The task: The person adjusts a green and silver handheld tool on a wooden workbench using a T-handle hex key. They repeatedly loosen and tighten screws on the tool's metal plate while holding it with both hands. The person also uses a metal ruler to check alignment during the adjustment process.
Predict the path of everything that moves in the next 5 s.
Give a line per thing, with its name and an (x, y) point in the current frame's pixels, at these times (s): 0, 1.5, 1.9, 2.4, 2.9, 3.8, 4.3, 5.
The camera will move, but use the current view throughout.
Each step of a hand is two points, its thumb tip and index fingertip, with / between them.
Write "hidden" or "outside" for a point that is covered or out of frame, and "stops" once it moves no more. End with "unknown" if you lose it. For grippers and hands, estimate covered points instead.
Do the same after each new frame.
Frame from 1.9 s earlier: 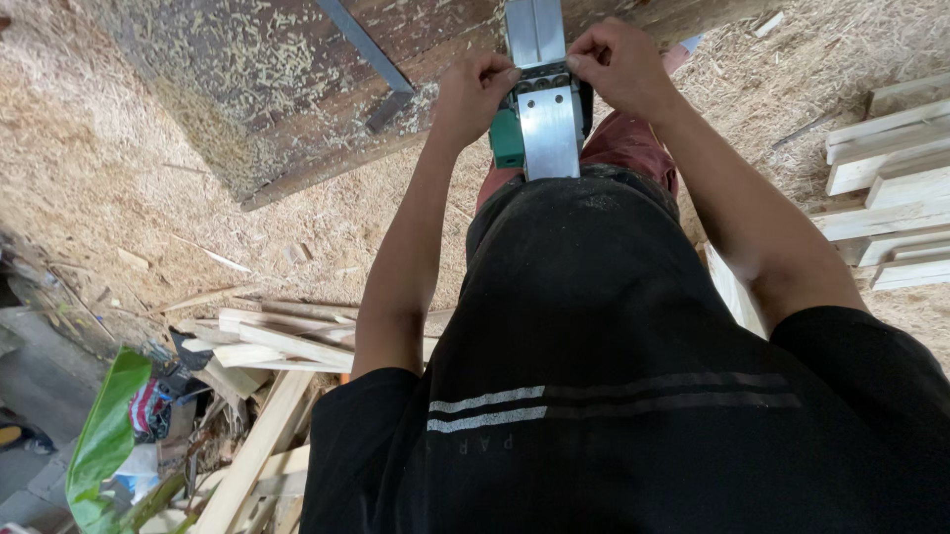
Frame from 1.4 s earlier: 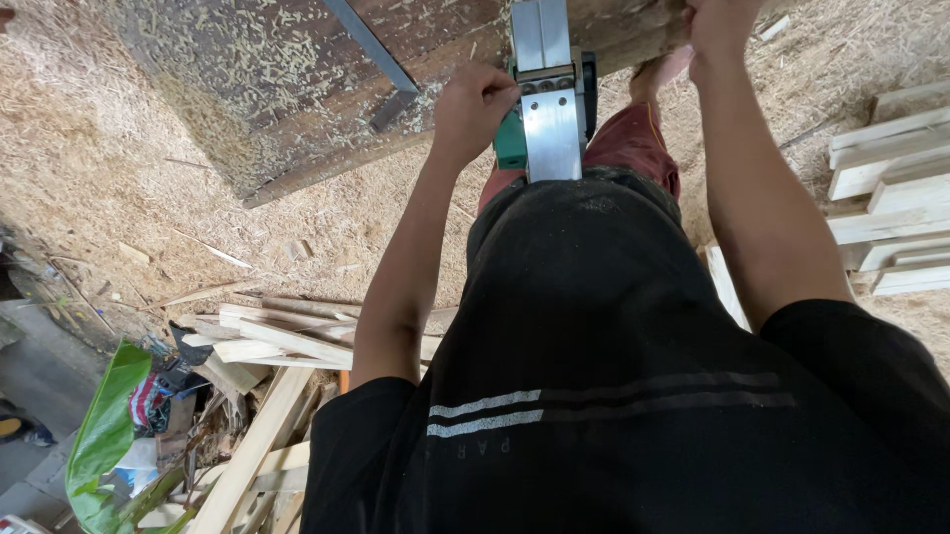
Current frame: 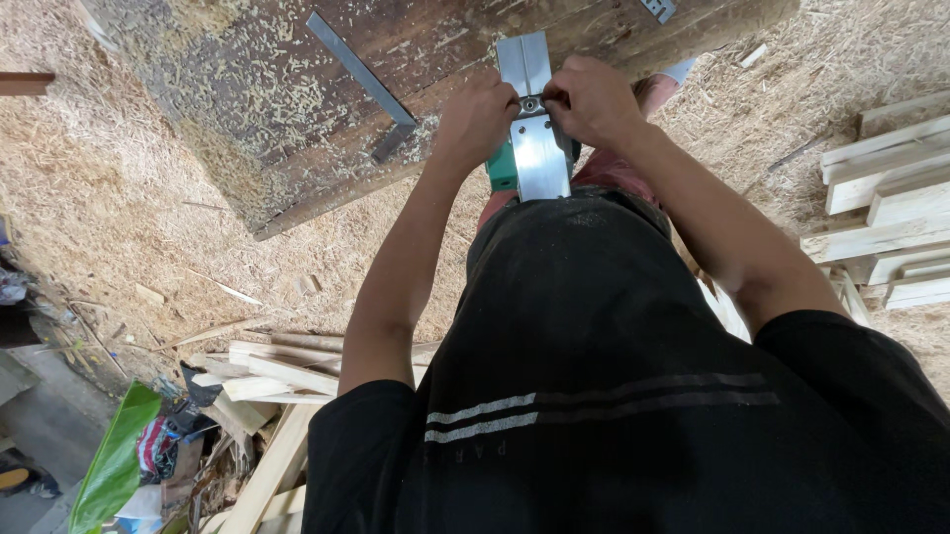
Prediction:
green and silver electric planer: (533, 125) (531, 140) (531, 135) (527, 160) (529, 143) (521, 150) (518, 144) (527, 145)
small slotted metal blade plate: (656, 7) (648, 1) (652, 8) (649, 45) (687, 40) (631, 66) (620, 37) (634, 29)
left hand: (519, 107)/(513, 106) (502, 126)/(493, 123) (501, 129)/(496, 124) (503, 136)/(493, 134) (502, 126)/(494, 123) (493, 141)/(488, 138) (493, 135)/(486, 133) (498, 133)/(492, 130)
right hand: (547, 107)/(551, 98) (648, 32)/(663, 15) (651, 35)/(668, 19) (668, 32)/(667, 23) (705, 58)/(728, 51) (643, 89)/(650, 80) (590, 96)/(603, 78) (550, 131)/(553, 125)

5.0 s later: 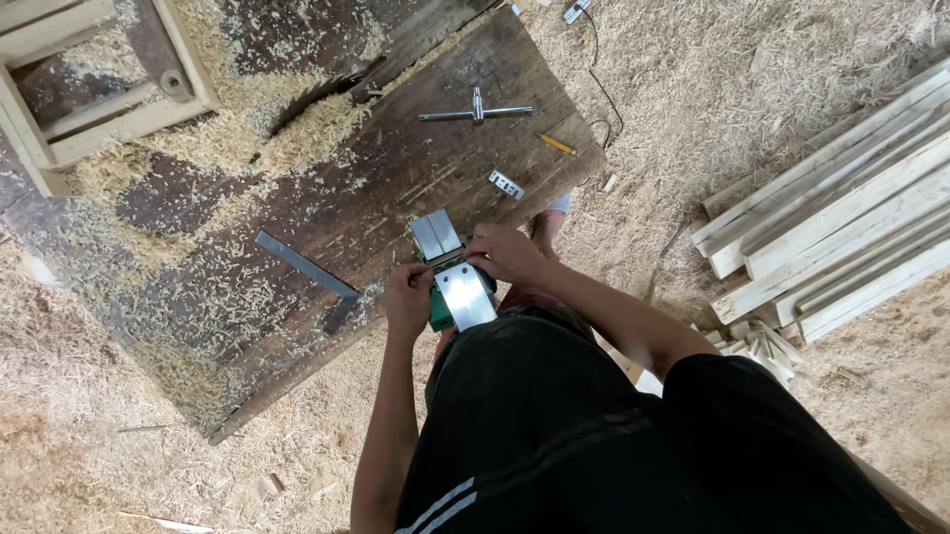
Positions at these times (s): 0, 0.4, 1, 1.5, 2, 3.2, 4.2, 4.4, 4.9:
green and silver electric planer: (454, 274) (453, 274) (457, 273) (446, 280) (452, 284) (457, 285) (464, 259) stops
small slotted metal blade plate: (506, 185) (506, 185) (506, 185) (506, 185) (507, 192) (511, 194) (525, 165) (480, 202) (447, 243)
right hand: (469, 260)/(470, 255) (466, 257)/(467, 253) (467, 255)/(468, 245) (453, 261)/(459, 253) (506, 217)/(513, 220) (555, 202)/(557, 195) (530, 177)/(537, 171) (501, 207)/(502, 200) (462, 233)/(460, 225)

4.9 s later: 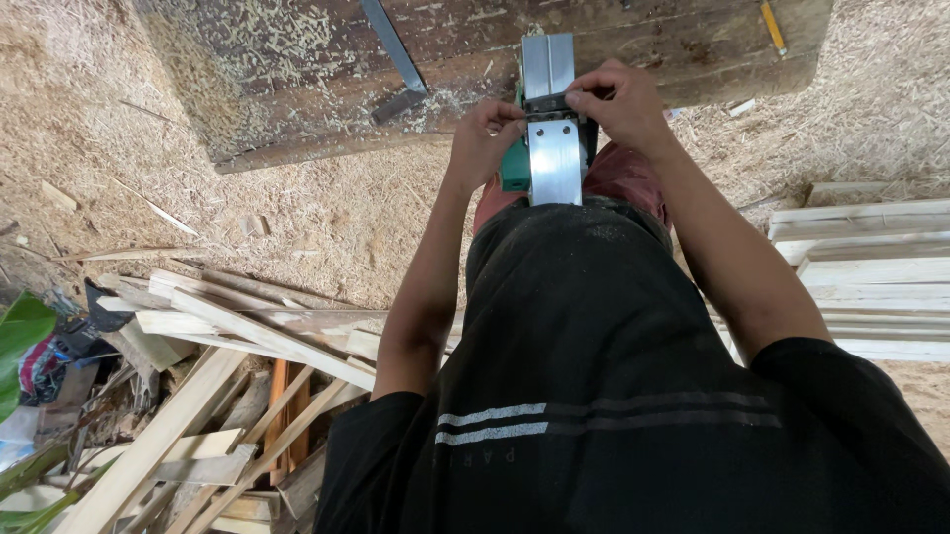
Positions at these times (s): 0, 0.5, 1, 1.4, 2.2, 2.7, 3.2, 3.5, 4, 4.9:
small slotted metal blade plate: (548, 102) (544, 103) (547, 105) (545, 111) (630, 77) (684, 55) stops
left hand: (523, 125)/(521, 117) (527, 117)/(521, 102) (522, 114)/(518, 107) (523, 114)/(519, 109) (523, 110)/(512, 102) (536, 101)/(535, 91) (539, 105)/(535, 100) (542, 107)/(528, 104) (524, 109)/(522, 97) (523, 116)/(518, 112)
right hand: (571, 99)/(572, 88) (570, 103)/(571, 91) (573, 106)/(575, 97) (571, 110)/(575, 102) (631, 65)/(648, 62) (608, 81)/(616, 79) (569, 108)/(575, 100) (572, 107)/(573, 99) (580, 109)/(582, 98) (575, 111)/(584, 106)

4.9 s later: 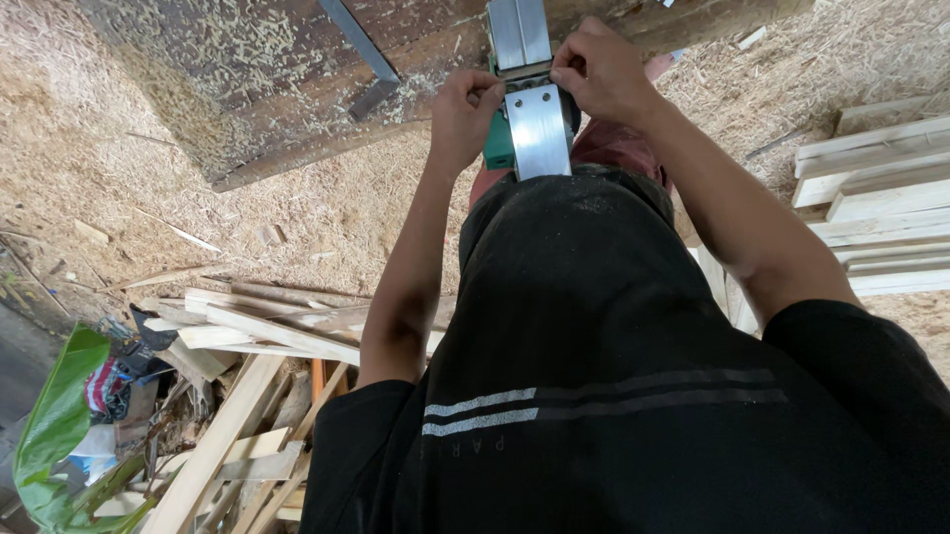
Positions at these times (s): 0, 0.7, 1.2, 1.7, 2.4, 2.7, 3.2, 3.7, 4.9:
green and silver electric planer: (531, 98) (535, 100) (532, 100) (547, 105) (544, 101) (545, 116) (537, 102) stops
metal try square ruler: (362, 42) (362, 42) (362, 42) (362, 42) (306, 50) outside (561, 4) (589, 3) hidden
left hand: (500, 90)/(495, 86) (502, 98)/(497, 92) (503, 97)/(497, 89) (514, 106)/(510, 97) (513, 122)/(504, 96) (507, 102)/(507, 96) (508, 104)/(506, 98) stops
right hand: (554, 78)/(563, 70) (590, 51)/(597, 46) (633, 21)/(641, 17) outside/(599, 8) (390, 78)/(391, 50) (420, 20)/(420, 12) (558, 52)/(569, 43) (552, 72)/(566, 71) unknown

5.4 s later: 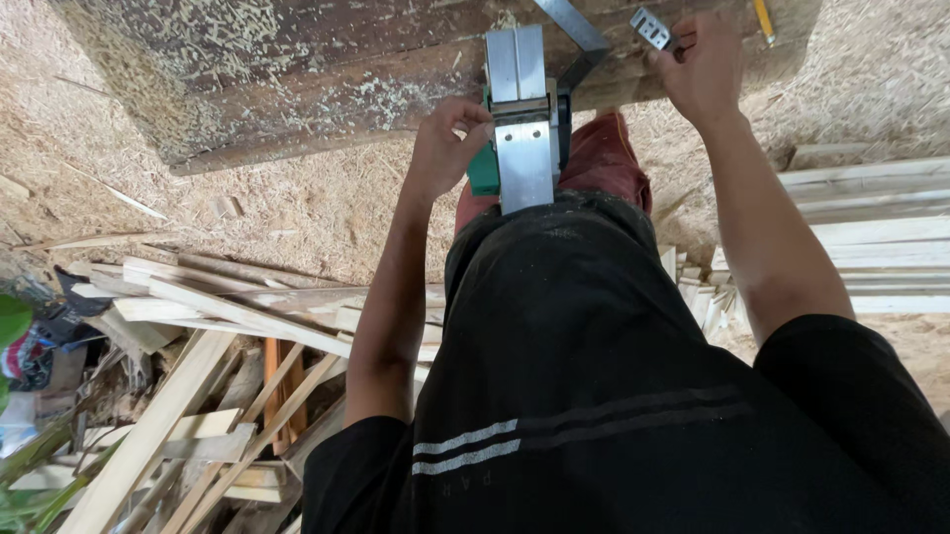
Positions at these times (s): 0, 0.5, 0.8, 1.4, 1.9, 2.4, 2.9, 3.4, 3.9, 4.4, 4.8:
small slotted metal blade plate: (652, 30) (654, 32) (654, 30) (523, 101) (519, 101) (523, 95) (522, 91) (524, 85) stops
left hand: (491, 128)/(488, 121) (490, 128)/(489, 119) (494, 126)/(492, 117) (493, 121)/(491, 112) (497, 111)/(493, 104) (497, 104)/(490, 99) (496, 98)/(490, 93) (499, 93)/(491, 90) (498, 95)/(493, 83) (496, 93)/(490, 82) (495, 91)/(484, 79)
right hand: (665, 54)/(682, 34) (669, 60)/(689, 48) (654, 57)/(666, 48) (543, 98)/(545, 88) (543, 104)/(548, 93) (549, 100)/(555, 90) (552, 96)/(557, 91) (554, 93)/(560, 88) (553, 89)/(559, 84) (549, 87)/(562, 80) (551, 83)/(566, 80)

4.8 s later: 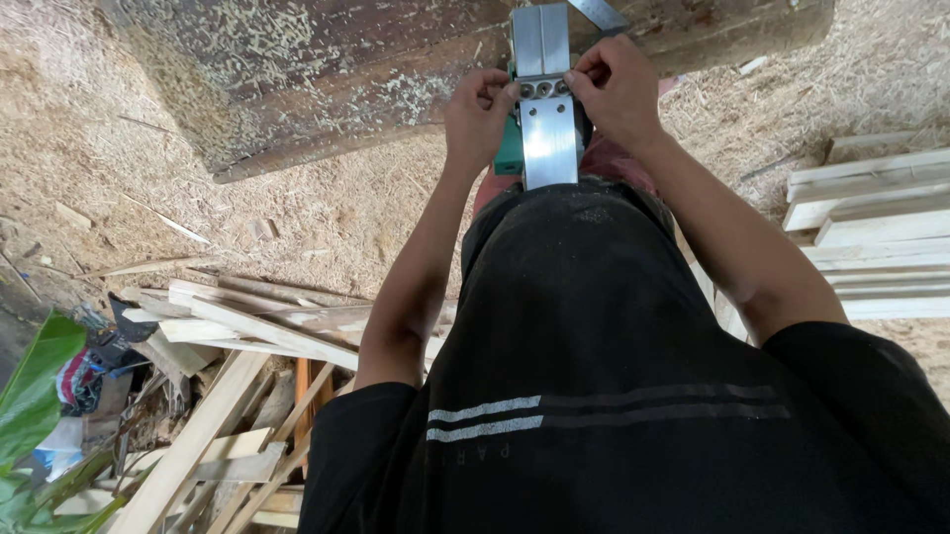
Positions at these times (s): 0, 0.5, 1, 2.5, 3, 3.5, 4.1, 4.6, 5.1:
green and silver electric planer: (545, 107) (546, 104) (543, 112) (544, 109) (546, 113) (537, 123) (502, 149) (473, 145) (462, 157)
left hand: (513, 89)/(503, 79) (529, 92)/(517, 91) (524, 83)/(513, 82) (524, 88)/(499, 67) (526, 103)/(520, 100) (516, 107)/(513, 107) (488, 123)/(474, 123) (458, 128)/(449, 124) (450, 143)/(439, 136)
right hand: (568, 76)/(582, 73) (565, 91)/(576, 85) (566, 91)/(572, 81) (571, 93)/(577, 81) (565, 99)/(574, 90) (562, 107)/(566, 99) (524, 117)/(527, 116) (491, 120)/(493, 117) (476, 130)/(477, 128)

